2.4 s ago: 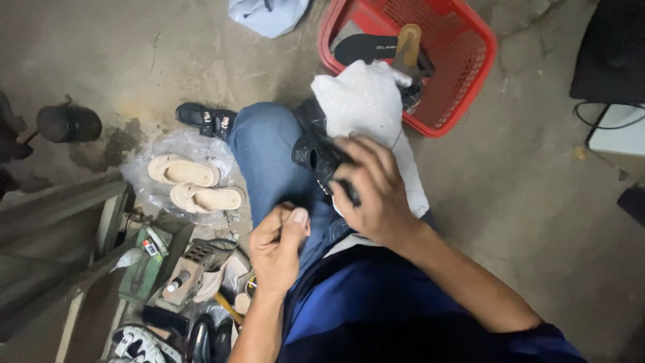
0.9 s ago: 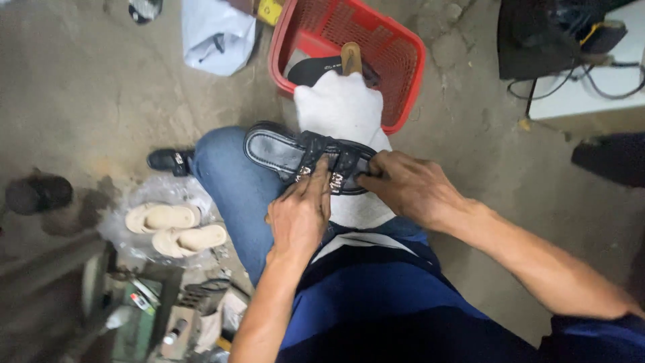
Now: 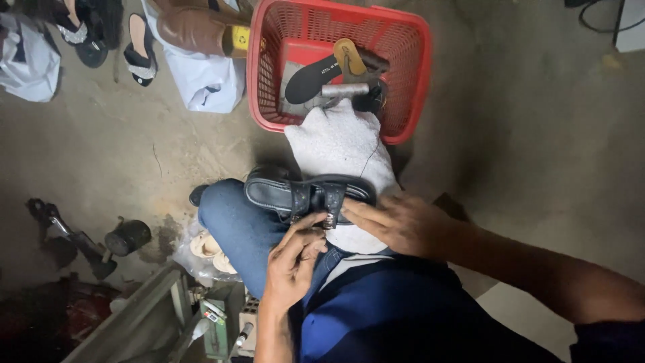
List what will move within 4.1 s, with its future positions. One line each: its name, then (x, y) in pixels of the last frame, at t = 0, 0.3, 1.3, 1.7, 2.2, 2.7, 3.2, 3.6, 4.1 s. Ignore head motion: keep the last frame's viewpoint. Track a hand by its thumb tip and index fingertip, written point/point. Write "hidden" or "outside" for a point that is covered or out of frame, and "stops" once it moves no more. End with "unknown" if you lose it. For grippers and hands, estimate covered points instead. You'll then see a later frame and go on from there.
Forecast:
black two-strap sandal: (310, 197) (319, 190) (305, 191) (299, 193) (293, 202) (300, 207) stops
stitching awl: hidden hidden hidden hidden hidden (273, 290) (278, 277) (270, 269) (282, 296)
black thread: (371, 159) (371, 159) hidden hidden hidden (332, 205) (341, 202) (342, 200) (338, 205)
left hand: (317, 245)/(324, 242) (326, 238)/(334, 240) (274, 243)/(279, 233) (286, 251)/(290, 241) (287, 266)/(295, 257) (264, 270)/(282, 262) (286, 257)/(284, 247) (296, 264)/(299, 267) (276, 265)/(285, 264)
right hand: (375, 224)/(346, 213) (383, 233)/(366, 211) (342, 254)/(323, 232) (326, 253)/(317, 237) (288, 295)/(276, 268) (286, 322)/(268, 287) (291, 324)/(280, 298) (294, 307)/(304, 315) (305, 292)/(276, 268)

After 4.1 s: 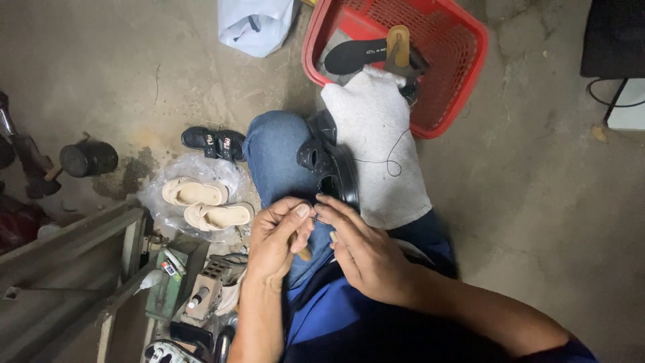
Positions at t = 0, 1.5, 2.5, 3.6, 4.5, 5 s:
black two-strap sandal: (330, 161) (330, 161) (330, 161) (328, 174) (349, 168) (348, 167)
stitching awl: (303, 242) hidden hidden (327, 236) (356, 204) (357, 185)
black thread: (391, 163) (369, 165) hidden (411, 178) stops
left hand: (306, 209)/(314, 211) (287, 208)/(297, 207) (298, 211)/(312, 223) (329, 221)/(331, 241) (338, 238)/(347, 212) (347, 207)/(354, 185)
right hand: (341, 239)/(317, 206) (362, 170)/(356, 158) (349, 167)/(358, 166) (332, 232)/(358, 216) (397, 184)/(386, 206) (399, 180)/(397, 204)

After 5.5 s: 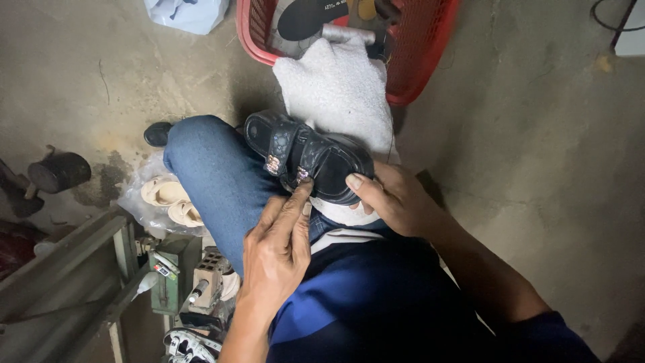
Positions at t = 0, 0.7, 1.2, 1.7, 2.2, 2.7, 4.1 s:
black two-strap sandal: (308, 157) (298, 165) (283, 165) (282, 160) (252, 203) (268, 199) (270, 192)
stitching awl: (307, 189) (293, 195) (285, 186) (286, 176) (260, 193) (236, 209) (249, 213)
black thread: (383, 158) (383, 158) (383, 158) (383, 158) (328, 159) (355, 147) (355, 147)
left hand: (303, 213)/(308, 185) (281, 227)/(288, 199) (263, 212)/(279, 187) (273, 192)/(286, 174) (215, 213)/(220, 208) (236, 211)/(237, 213) (239, 235)/(247, 211)
right hand: (353, 181)/(367, 202) (314, 196)/(339, 176) (300, 198)/(320, 184) (295, 204)/(316, 165) (350, 156)/(349, 148) (288, 198)/(280, 180) (261, 267)/(304, 220)

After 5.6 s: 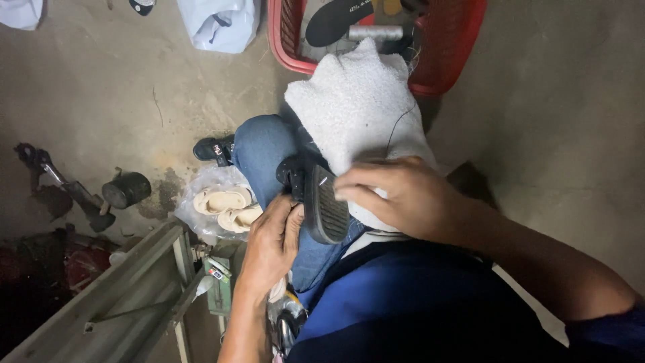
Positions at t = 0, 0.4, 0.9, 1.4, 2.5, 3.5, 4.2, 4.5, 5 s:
black two-strap sandal: (316, 192) (316, 195) (309, 197) (301, 203) (304, 195) (302, 204) (290, 199) stops
stitching awl: (296, 204) (289, 217) (280, 226) (273, 234) (306, 251) (282, 296) (296, 246) (289, 248) (297, 254)
black thread: (393, 133) (386, 135) (391, 137) hidden (333, 187) (271, 217) (339, 200) (343, 190) (348, 176)
left hand: (300, 210)/(299, 215) (307, 218)/(290, 227) (305, 220)/(280, 242) (293, 227)/(282, 235) (311, 231)/(301, 230) (292, 269)/(285, 300) (296, 225)/(284, 213) (307, 231)/(309, 226) (318, 239)/(325, 237)
right hand: (340, 196)/(337, 191) (345, 195)/(317, 164) (331, 205)/(299, 181) (337, 192)/(287, 186) (350, 197)/(341, 175) (353, 194)/(331, 185) (368, 205)/(351, 211) (532, 188)/(530, 168) (352, 187)/(332, 158)

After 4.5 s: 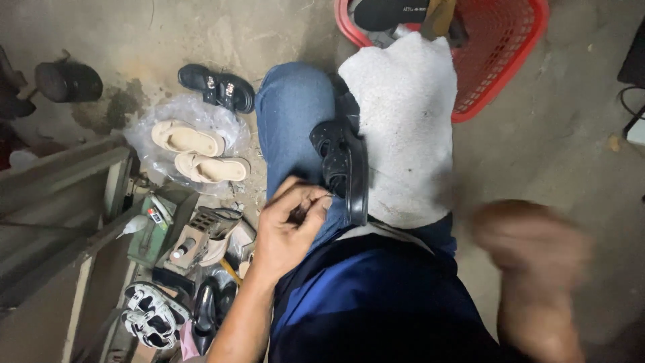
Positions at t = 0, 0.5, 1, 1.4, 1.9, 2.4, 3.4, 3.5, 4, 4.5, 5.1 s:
black two-strap sandal: (343, 159) (343, 159) (371, 157) (380, 150) (395, 147) (397, 147) (389, 147) (390, 145) (369, 156) (376, 140) (371, 141)
stitching awl: (299, 213) (314, 221) (344, 216) (364, 213) (307, 185) (388, 184) (391, 179) (385, 179) (366, 176) (373, 167) (376, 160)
black thread: (381, 168) (401, 149) stops
left hand: (326, 202)/(328, 198) (343, 213)/(349, 213) (374, 203)/(379, 203) (389, 193)/(396, 193) (327, 167)/(328, 163) (373, 214)/(382, 185) (384, 198)/(395, 172) (380, 202)/(390, 174) (333, 203)/(360, 177) (329, 190)/(373, 164) (340, 184)/(379, 157)
right hand: (513, 231)/(519, 214) (384, 174)/(383, 138) (403, 214)/(415, 138) (400, 197)/(416, 193) (434, 164)/(426, 193) (427, 168)/(452, 192) (413, 172)/(422, 168) (405, 176)/(425, 166) (366, 197)/(397, 185) (371, 191)/(403, 187) (372, 193)/(399, 182)

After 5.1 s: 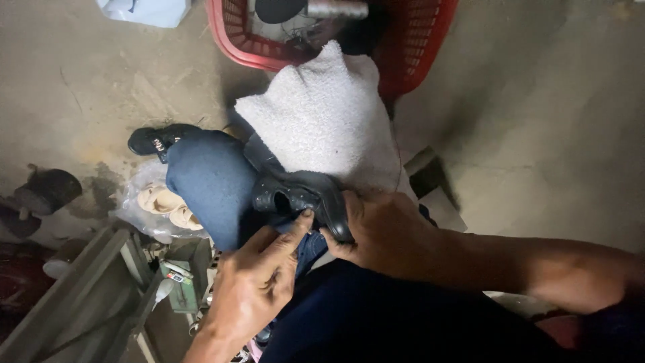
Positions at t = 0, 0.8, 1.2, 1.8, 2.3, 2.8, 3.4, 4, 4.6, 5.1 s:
black two-strap sandal: (298, 192) (291, 197) (279, 209) (285, 227) (281, 222) (281, 222) (276, 231) (248, 272) (268, 236) (277, 240)
stitching awl: (308, 214) (299, 222) (280, 233) (255, 248) (255, 251) (251, 251) (225, 285) (225, 279) (235, 271) (282, 300)
black thread: hidden hidden hidden (389, 169) (311, 219) (312, 222) (280, 241) (249, 259) (294, 221) (307, 222)
left hand: (282, 251)/(307, 215) (289, 231)/(302, 213) (264, 239)/(256, 235) (261, 252)/(266, 243) (261, 250)/(266, 248) (272, 250)/(260, 251) (240, 268)/(236, 284) (241, 261)/(236, 284) (255, 253)/(260, 249) (305, 288)/(304, 297)
right hand: (324, 235)/(349, 213) (313, 245)/(331, 218) (285, 276)/(302, 209) (322, 255)/(318, 245) (315, 192)/(309, 195) (309, 231)/(281, 208) (318, 238)/(313, 247) (331, 325)/(327, 311) (302, 284)/(279, 230) (312, 271)/(289, 228)

